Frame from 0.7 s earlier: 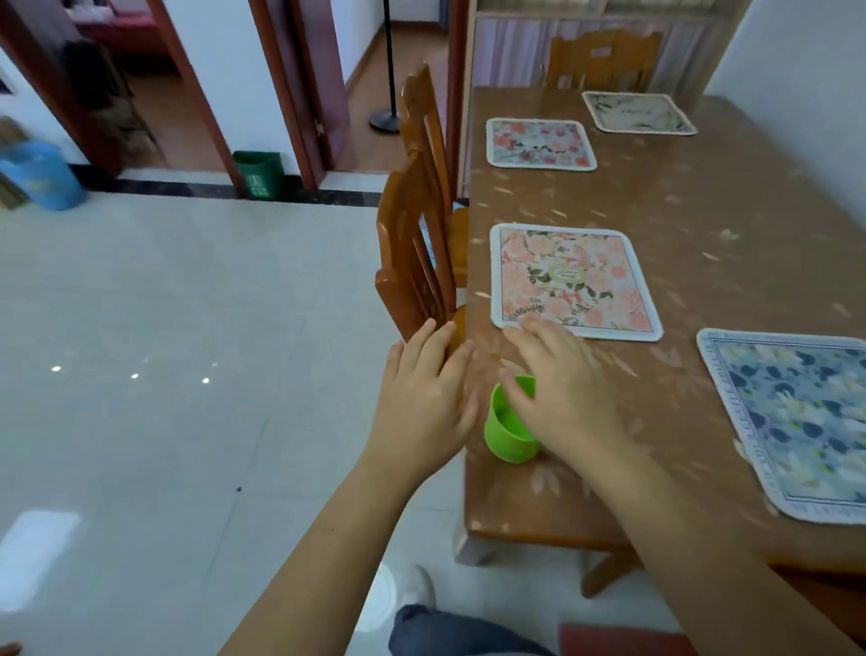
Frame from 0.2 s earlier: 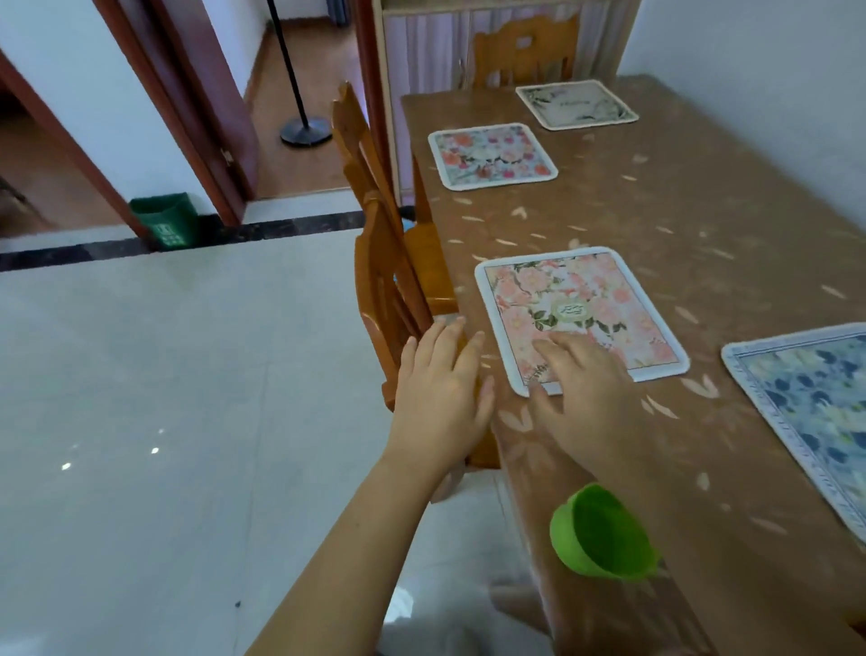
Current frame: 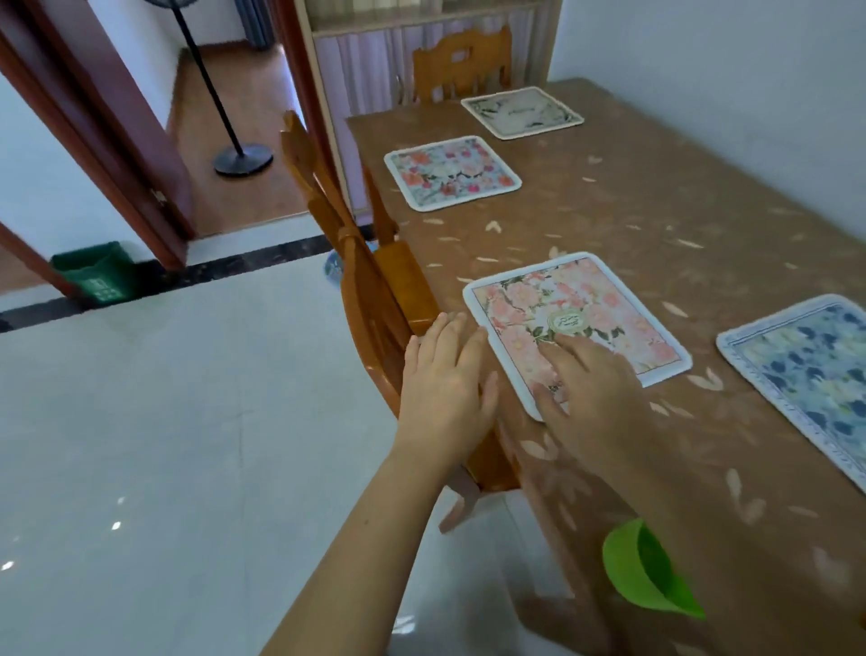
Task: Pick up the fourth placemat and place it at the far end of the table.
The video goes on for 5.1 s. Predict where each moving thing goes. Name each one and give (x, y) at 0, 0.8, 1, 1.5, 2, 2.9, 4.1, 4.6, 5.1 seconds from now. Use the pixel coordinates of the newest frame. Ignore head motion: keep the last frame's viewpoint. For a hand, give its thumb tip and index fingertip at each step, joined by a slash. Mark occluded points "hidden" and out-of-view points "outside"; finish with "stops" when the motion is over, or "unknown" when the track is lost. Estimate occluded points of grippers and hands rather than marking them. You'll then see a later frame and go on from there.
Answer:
left hand: (492, 367)/(484, 323) (425, 251)/(436, 223) (436, 221)/(449, 197) (424, 180)/(440, 162) (364, 138)/(382, 125) (396, 157)/(412, 153) (403, 165)/(411, 182) (392, 179)/(397, 174) (394, 180)/(397, 175)
right hand: (534, 389)/(549, 349) (457, 272)/(483, 252) (457, 236)/(483, 219) (441, 203)/(467, 194) (374, 153)/(399, 144) (404, 168)/(426, 164) (402, 189)/(413, 185) (406, 200)/(411, 194) (409, 205)/(412, 200)

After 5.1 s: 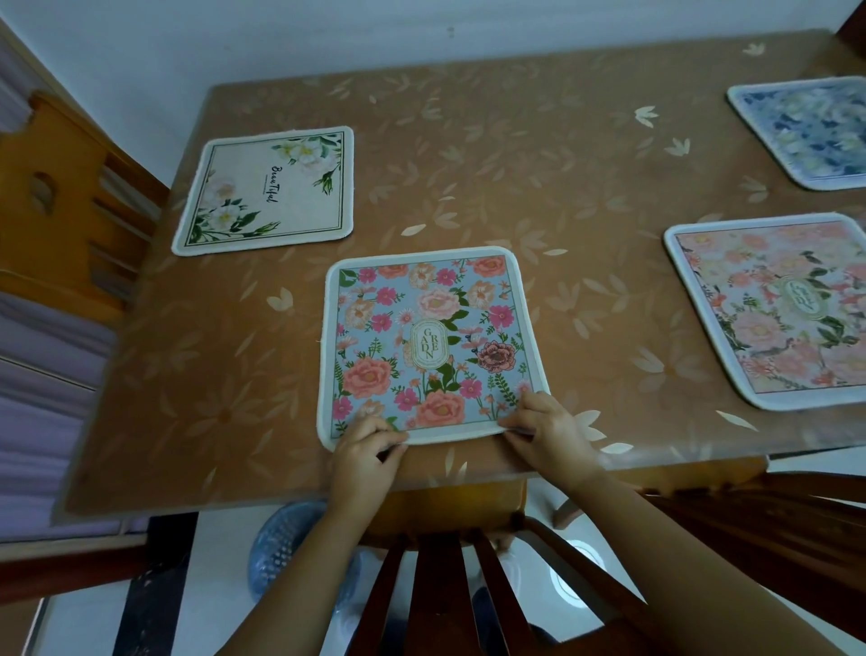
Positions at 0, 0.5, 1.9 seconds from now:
left hand: (399, 451)/(401, 442) (405, 452)/(407, 446) (443, 437)/(416, 399)
right hand: (508, 440)/(506, 430) (512, 446)/(513, 434) (457, 424)/(479, 369)

